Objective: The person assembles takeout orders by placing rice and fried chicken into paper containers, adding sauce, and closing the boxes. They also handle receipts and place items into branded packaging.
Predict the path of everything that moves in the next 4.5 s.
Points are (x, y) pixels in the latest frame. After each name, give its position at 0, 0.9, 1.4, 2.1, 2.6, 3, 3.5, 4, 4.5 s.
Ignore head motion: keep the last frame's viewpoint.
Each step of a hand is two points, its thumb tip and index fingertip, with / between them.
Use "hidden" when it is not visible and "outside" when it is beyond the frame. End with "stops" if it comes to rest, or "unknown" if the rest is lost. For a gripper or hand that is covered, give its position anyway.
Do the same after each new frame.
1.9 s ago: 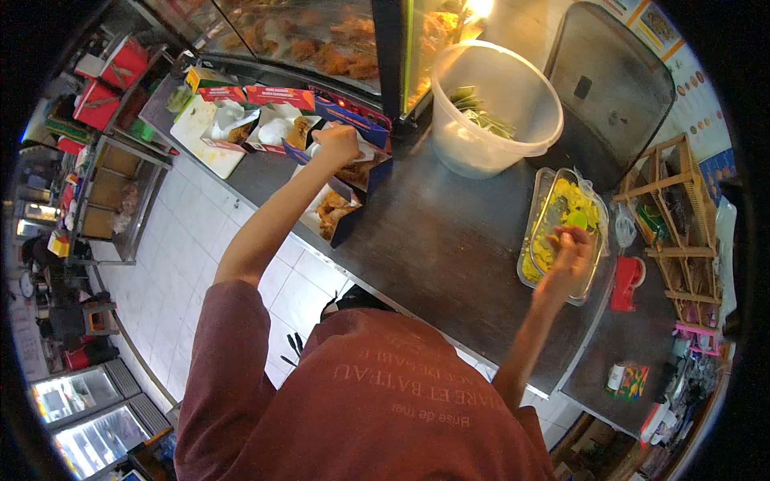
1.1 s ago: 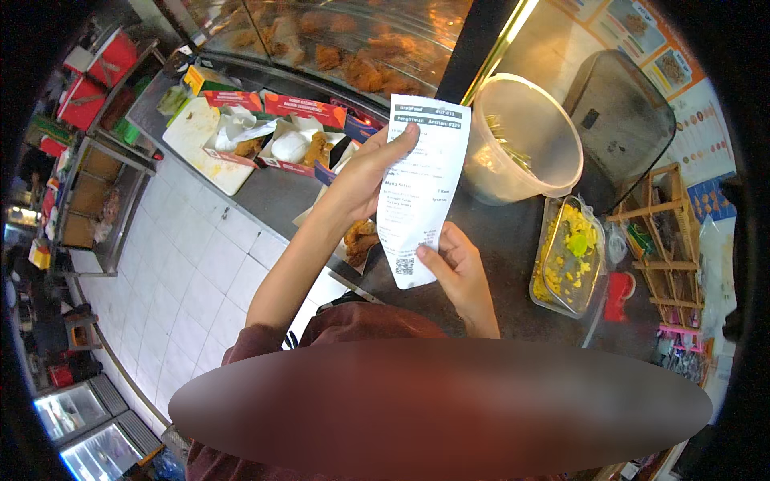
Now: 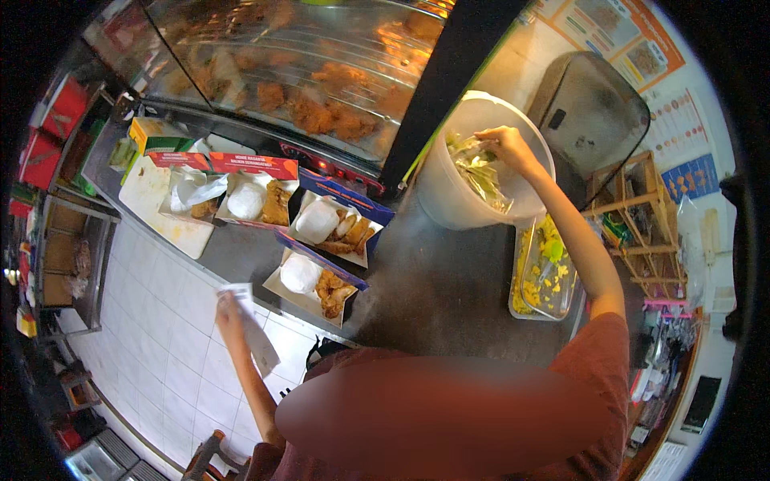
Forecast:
white order receipt with QR code: (250, 325) (282, 311) (307, 297) (505, 304) (503, 303) (508, 299) (388, 340) (342, 353) (487, 312)
lime green measuring scoop: (552, 249) (552, 249) (553, 249) (543, 227) (525, 290) (528, 282) (453, 314) (338, 276) (550, 240)
green sauce packet: hidden (339, 338) (316, 279) stops
left hand: (230, 293)/(235, 293) (288, 282)/(282, 281) (332, 283)/(319, 281) (519, 302)/(515, 280) (517, 304)/(511, 283) (521, 304)/(515, 292) (402, 341)/(387, 338) (359, 352)/(342, 354) (500, 324)/(487, 310)
right hand: (478, 148)/(474, 135) (348, 309)/(337, 302) (542, 263)/(546, 268) (532, 256)/(530, 252) (535, 303)/(536, 307) (551, 283)/(554, 291) (495, 309)/(495, 318) (378, 308)/(364, 290) (550, 269)/(548, 265)

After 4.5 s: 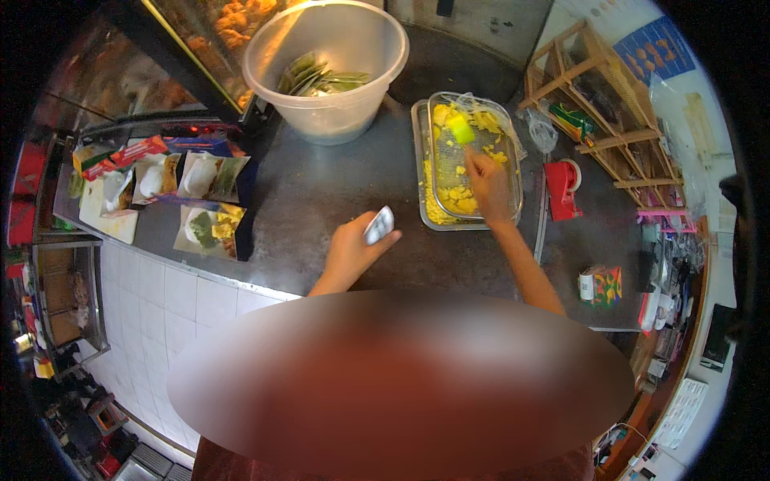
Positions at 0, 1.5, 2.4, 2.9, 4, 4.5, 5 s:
white order receipt with QR code: (379, 226) (219, 216) (207, 220) (328, 221) (354, 237) (306, 290) (208, 332)
lime green measuring scoop: (461, 130) (403, 164) (287, 159) (473, 170) stops
brown sauce packet: hidden hidden hidden hidden hidden (537, 192) (203, 224)
left hand: (398, 237)/(381, 224) (232, 210)/(216, 189) (179, 170)/(206, 165) (296, 174)/(305, 168) (334, 206)/(318, 208) (261, 275)/(263, 268) (174, 321)/(181, 312)
right hand: (462, 162)/(461, 159) (449, 162)/(450, 168) (314, 195)/(301, 177) (580, 177)/(581, 172) (623, 137)/(622, 133) (540, 185)/(533, 175) (235, 181)/(234, 189)

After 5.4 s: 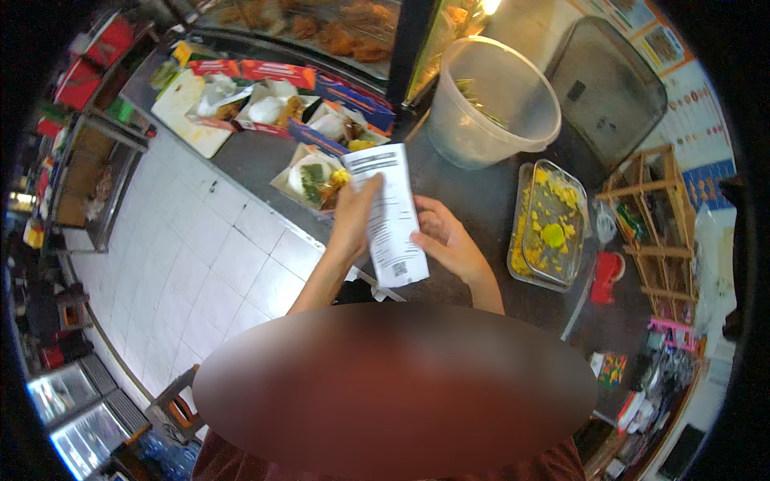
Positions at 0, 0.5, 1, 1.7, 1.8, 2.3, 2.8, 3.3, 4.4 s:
white order receipt with QR code: (389, 216) (445, 241) stops
blue and orange takeout box: (315, 176) (315, 176) (320, 176) (362, 193) (358, 194) (355, 210) (319, 214) (487, 288) (546, 344)
brown sauce packet: (391, 187) (374, 203) (374, 203) (374, 203) (374, 203) hidden hidden hidden hidden
left hand: (379, 179)/(386, 177) (431, 270)/(438, 228) (350, 195)/(341, 176) (326, 183)/(294, 157) (311, 187)/(297, 152) (320, 209)/(304, 201) (295, 209)/(298, 205) (491, 272)/(479, 262) (541, 318)/(542, 336)
right hand: (415, 231)/(410, 210) (441, 248)/(446, 251) (442, 213)/(443, 218) (398, 179)/(427, 149) (407, 187)/(419, 151) (391, 236)/(393, 232) (606, 288)/(602, 287) (608, 296)/(601, 292) (550, 361)/(543, 361)

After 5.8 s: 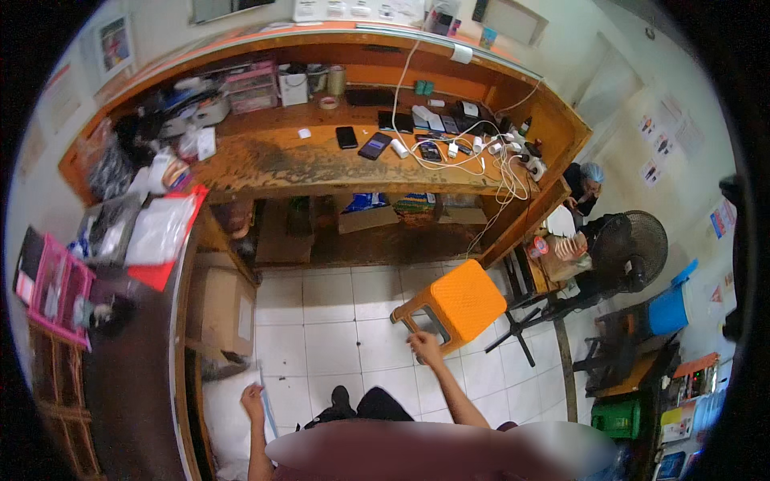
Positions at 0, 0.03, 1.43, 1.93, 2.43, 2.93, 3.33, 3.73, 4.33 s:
long white printed receipt: hidden hidden (468, 113) (472, 110) (448, 107) (439, 104) (395, 130) (352, 224) outside
left hand: (252, 396)/(255, 395) (265, 371)/(268, 371) (335, 229)/(330, 237) (415, 136)/(412, 146) (440, 88)/(443, 91) (441, 104)/(442, 112) (384, 115)/(388, 122) (327, 220)/(334, 222) outside
right hand: (408, 337)/(406, 341) (419, 325)/(416, 328) (473, 126)/(478, 118) (474, 121)/(474, 119) (457, 131)/(452, 131) (448, 96)/(444, 96) (422, 104)/(422, 104) (354, 198)/(338, 200) outside

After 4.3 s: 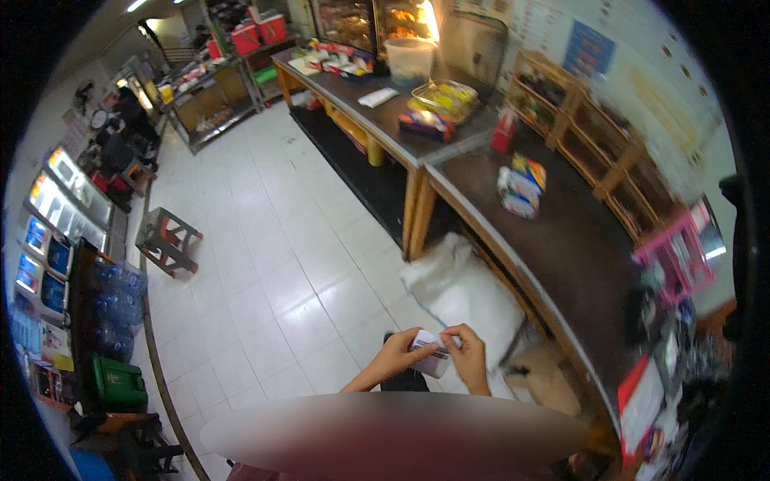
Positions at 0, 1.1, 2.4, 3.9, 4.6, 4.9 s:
blue and orange takeout box: (357, 66) (357, 66) (357, 66) (355, 89) (344, 92) (356, 101)
long white printed receipt: (430, 354) outside hidden hidden hidden hidden
left hand: (437, 348)/(431, 348) outside outside (349, 85)/(350, 87) (328, 77)/(334, 87) (340, 84)/(344, 94)
right hand: (442, 334)/(443, 332) outside outside (356, 88)/(358, 89) (526, 154)/(525, 166) (525, 162)/(517, 163)

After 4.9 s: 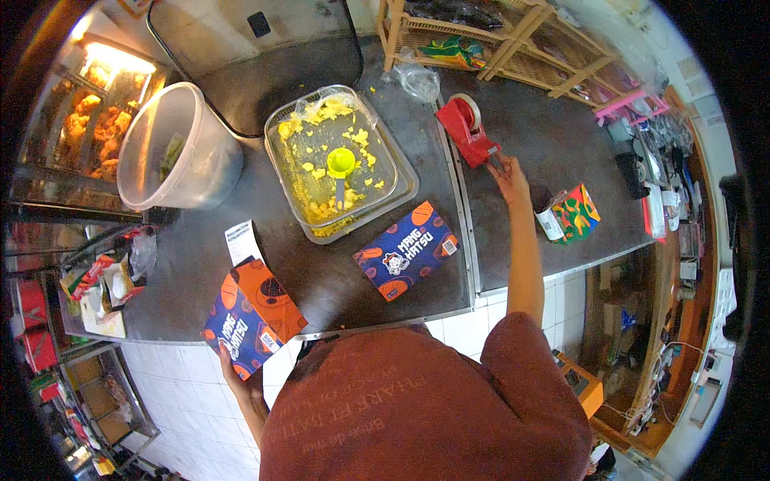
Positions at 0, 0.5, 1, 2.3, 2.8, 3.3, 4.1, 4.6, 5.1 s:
white order receipt with QR code: (244, 245) (244, 245) (244, 245) (420, 213) (483, 292) stops
blue and orange takeout box: (407, 250) (407, 250) (407, 250) hidden (490, 261) (488, 250) stops
blue and orange takeout box: (253, 319) (240, 293) (210, 369) (413, 268) (506, 248) (512, 244) stops
red takeout box with rice and chicken: (90, 292) (90, 292) (90, 292) (90, 292) (90, 292) (90, 292) (99, 300) (138, 300) (128, 297)
red takeout box with rice and chicken: (118, 280) (118, 280) (118, 280) (118, 280) (118, 280) (118, 280) (125, 278) (168, 289) (151, 290)
curled white receipt: (98, 299) (98, 299) (98, 299) (98, 299) (98, 299) (98, 299) (98, 299) (98, 299) (183, 291)
left hand: (220, 348)/(227, 332) (217, 331)/(232, 312) (213, 363)/(233, 348) (393, 258)/(340, 246) (481, 218)/(477, 201) (151, 289)/(151, 286) (124, 310)/(115, 311) (167, 323)/(163, 319) (121, 316)/(142, 302)
right hand: (516, 151)/(500, 153) (355, 252)/(355, 258) (234, 349)/(244, 333) (468, 232)/(455, 227) (525, 265)/(520, 257) (566, 260)/(572, 262) (157, 287)/(155, 280) (190, 310)/(184, 303) (142, 308)/(142, 304)

